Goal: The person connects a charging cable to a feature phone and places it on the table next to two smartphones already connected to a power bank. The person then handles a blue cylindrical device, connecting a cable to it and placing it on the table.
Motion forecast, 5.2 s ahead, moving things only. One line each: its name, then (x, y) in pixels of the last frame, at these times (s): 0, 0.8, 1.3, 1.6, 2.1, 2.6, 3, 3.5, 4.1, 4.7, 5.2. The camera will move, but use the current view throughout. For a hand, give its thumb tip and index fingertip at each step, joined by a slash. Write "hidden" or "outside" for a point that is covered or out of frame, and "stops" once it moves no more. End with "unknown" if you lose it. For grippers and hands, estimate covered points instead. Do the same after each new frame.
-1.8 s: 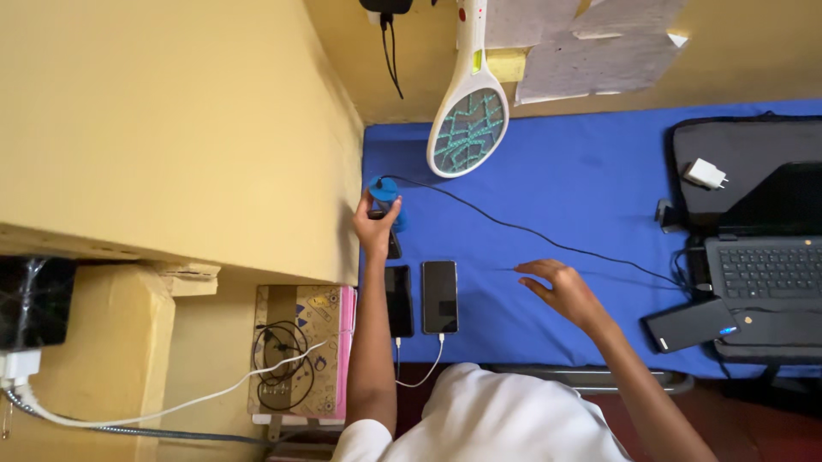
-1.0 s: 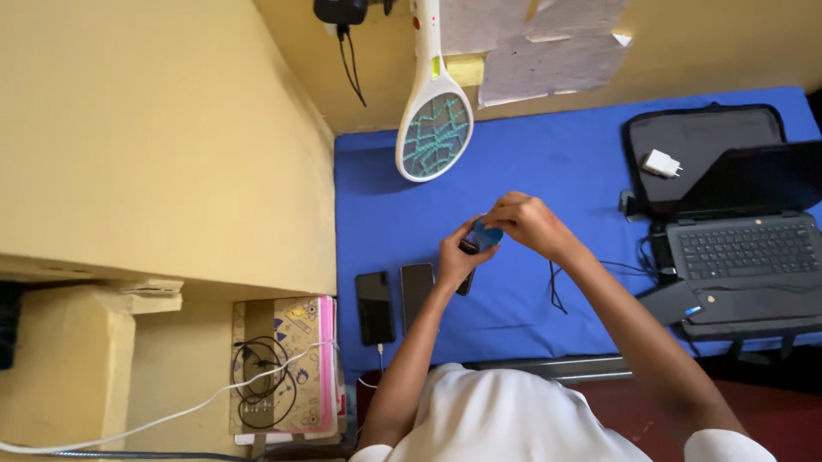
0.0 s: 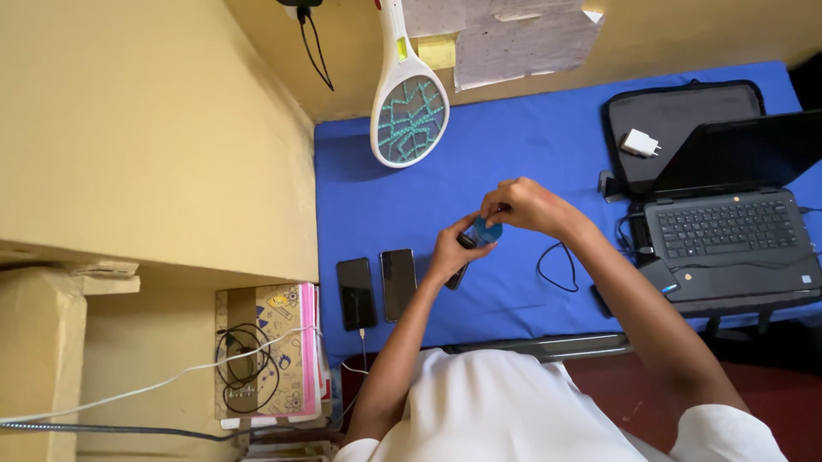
blue cylindrical device: (485, 232) (487, 232) (484, 234) (485, 237) (491, 236) (491, 236) (491, 236) (489, 235) (493, 242) (535, 284) (531, 281)
black feature phone: (460, 261) (459, 262) (455, 279) (450, 314) (449, 313) (516, 304) (549, 327) (538, 328) (514, 248) (555, 283) (566, 280)
black charging cable: (546, 278) (546, 278) (548, 278) (551, 280) (570, 281) (570, 281) (586, 268) (590, 263) (591, 247) (629, 266) (636, 267)
left hand: (494, 247)/(483, 212) (495, 247)/(484, 212) (481, 250)/(451, 216) (455, 288)/(453, 288) (450, 293)/(455, 281) (505, 253)/(496, 221) (505, 218)/(507, 215) (497, 204)/(497, 210) (496, 217)/(500, 220) (532, 263)/(536, 267) (529, 258)/(532, 261)
right hand: (491, 223)/(486, 215) (493, 220)/(485, 211) (494, 220)/(487, 213) (494, 224)/(489, 215) (498, 222)/(496, 198) (515, 307)/(504, 283) (551, 332)/(540, 308) (540, 333)/(530, 311) (482, 257)/(504, 239) (527, 302)/(540, 270) (538, 297)/(550, 266)

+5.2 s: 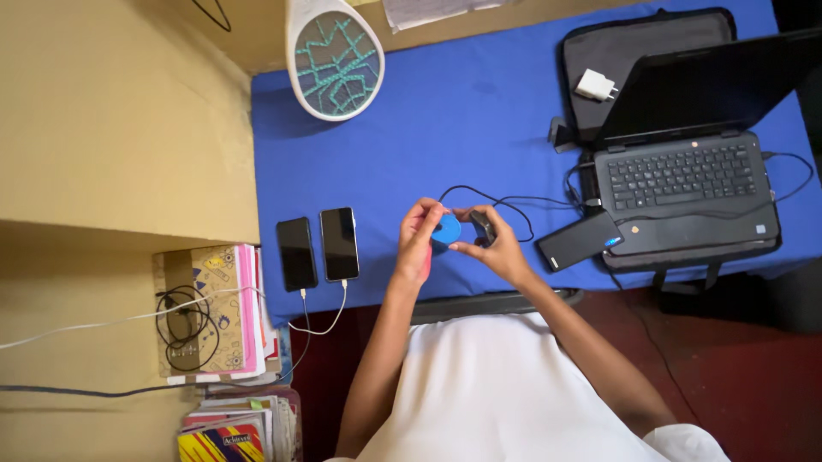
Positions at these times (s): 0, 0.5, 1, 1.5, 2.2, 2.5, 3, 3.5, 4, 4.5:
black charging cable: (516, 209) (515, 210) (521, 208) (516, 185) (519, 188) (521, 189) (519, 185) (522, 189) stops
left hand: (437, 207)/(442, 210) (439, 208)/(443, 213) (430, 208)/(445, 203) (438, 216)/(420, 174) (444, 218)/(429, 178) (443, 217)/(428, 176) (440, 211)/(422, 169) (437, 208)/(421, 168) (439, 210)/(424, 171) (439, 211)/(434, 178)

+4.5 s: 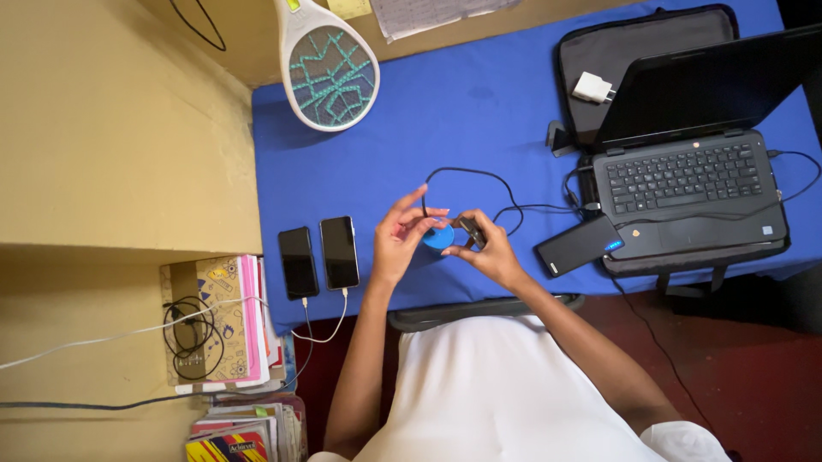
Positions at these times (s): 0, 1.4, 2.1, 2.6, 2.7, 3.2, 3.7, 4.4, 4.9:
black feature phone: (471, 232) (472, 232) (473, 232) (473, 232) (473, 231) (509, 252) (525, 250) (482, 239) (468, 212)
black charging cable: (511, 196) (517, 205) (517, 205) (517, 204) (518, 204) (516, 204) (517, 205) (523, 208) (515, 205)
left hand: (431, 218)/(426, 186) (428, 231)/(418, 228) stops
right hand: (445, 253)/(458, 221) (445, 250)/(458, 220) (445, 251)/(457, 220) (446, 251)/(458, 221) (446, 252)/(458, 222) (500, 254)/(497, 235) (523, 252)/(520, 241) (508, 265)/(486, 235) (474, 236)/(462, 212)

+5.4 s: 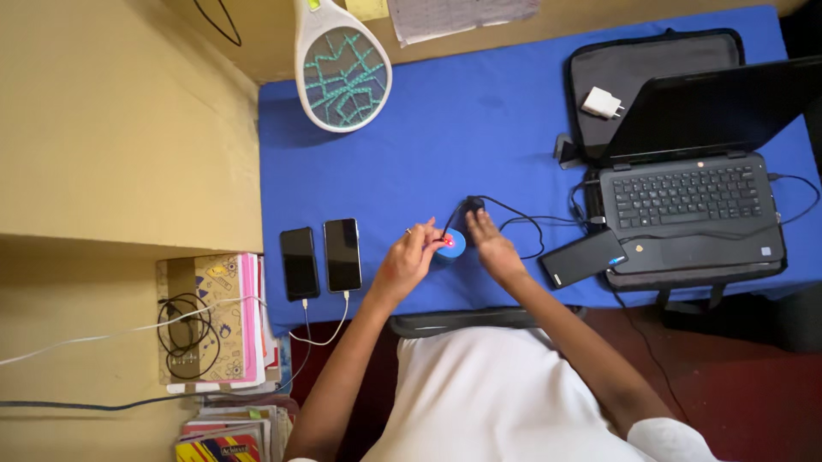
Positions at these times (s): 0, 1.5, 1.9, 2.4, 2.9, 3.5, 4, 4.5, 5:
black feature phone: (473, 218) (475, 222) (513, 287) (499, 253) (510, 236) (511, 233) (519, 208) (560, 167) (535, 175)
black phone back cover: (474, 205) (495, 186) stops
black phone battery: hidden (475, 224) (513, 294) (500, 258) (508, 244) (514, 240) (526, 213) (563, 171) (534, 174)
black charging cable: (524, 216) (525, 217) (532, 218) (473, 196) (470, 199) (469, 198) (469, 196) (526, 218) (524, 218)
right hand: (487, 241)/(473, 209) (466, 241)/(490, 204) (510, 293)/(505, 270) (519, 236)/(496, 232) (529, 221)/(506, 215) (541, 218)/(514, 213) (551, 192)/(532, 189) (582, 138)/(558, 141) (538, 151)/(548, 153)

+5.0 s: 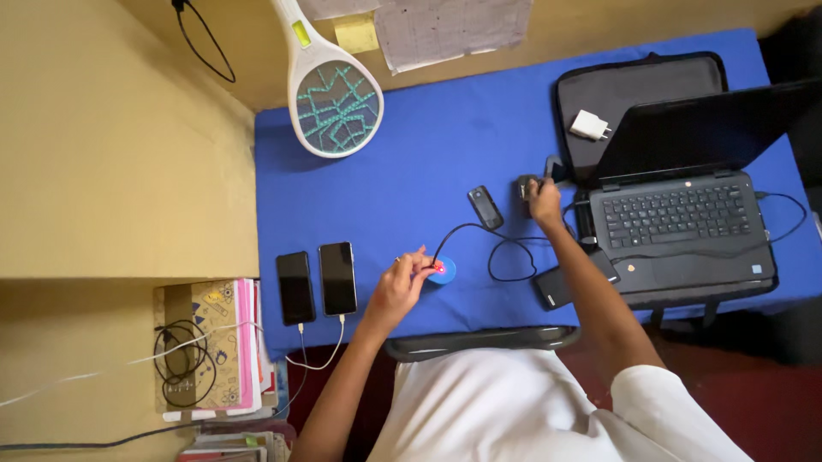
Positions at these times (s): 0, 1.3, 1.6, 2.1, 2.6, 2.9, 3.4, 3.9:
black phone battery: (525, 193) (565, 251) (561, 254) (565, 241) (555, 255) (548, 255) (566, 264) (561, 276)
right hand: (529, 170)/(539, 171) (560, 257)/(598, 226) (563, 250)/(582, 244) (565, 241)/(573, 226) (570, 230)/(565, 235) (558, 238)/(544, 218) (582, 257)/(556, 250) (574, 260)/(534, 249)

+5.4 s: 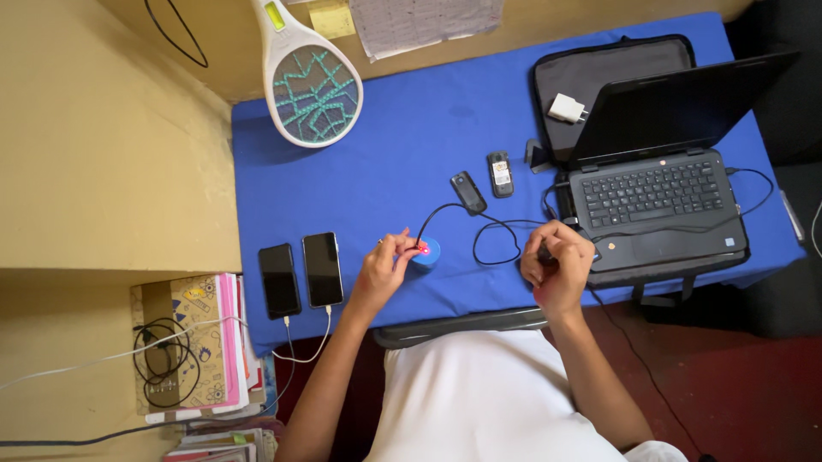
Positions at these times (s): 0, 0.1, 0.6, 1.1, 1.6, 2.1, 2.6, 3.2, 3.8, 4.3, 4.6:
black phone battery: (546, 254) (550, 255) (548, 261) (545, 263) (535, 269) (413, 312) hidden hidden (528, 263) (540, 251) (543, 245)
right hand: (553, 238)/(535, 250) (554, 235)/(532, 245) (548, 234)/(524, 237) (557, 249)/(516, 229) (537, 247)/(511, 232) (397, 320)/(393, 303) (392, 316)/(377, 301) (394, 327)/(388, 313) (523, 272)/(540, 249) (546, 241)/(562, 235) (560, 236)/(555, 216)

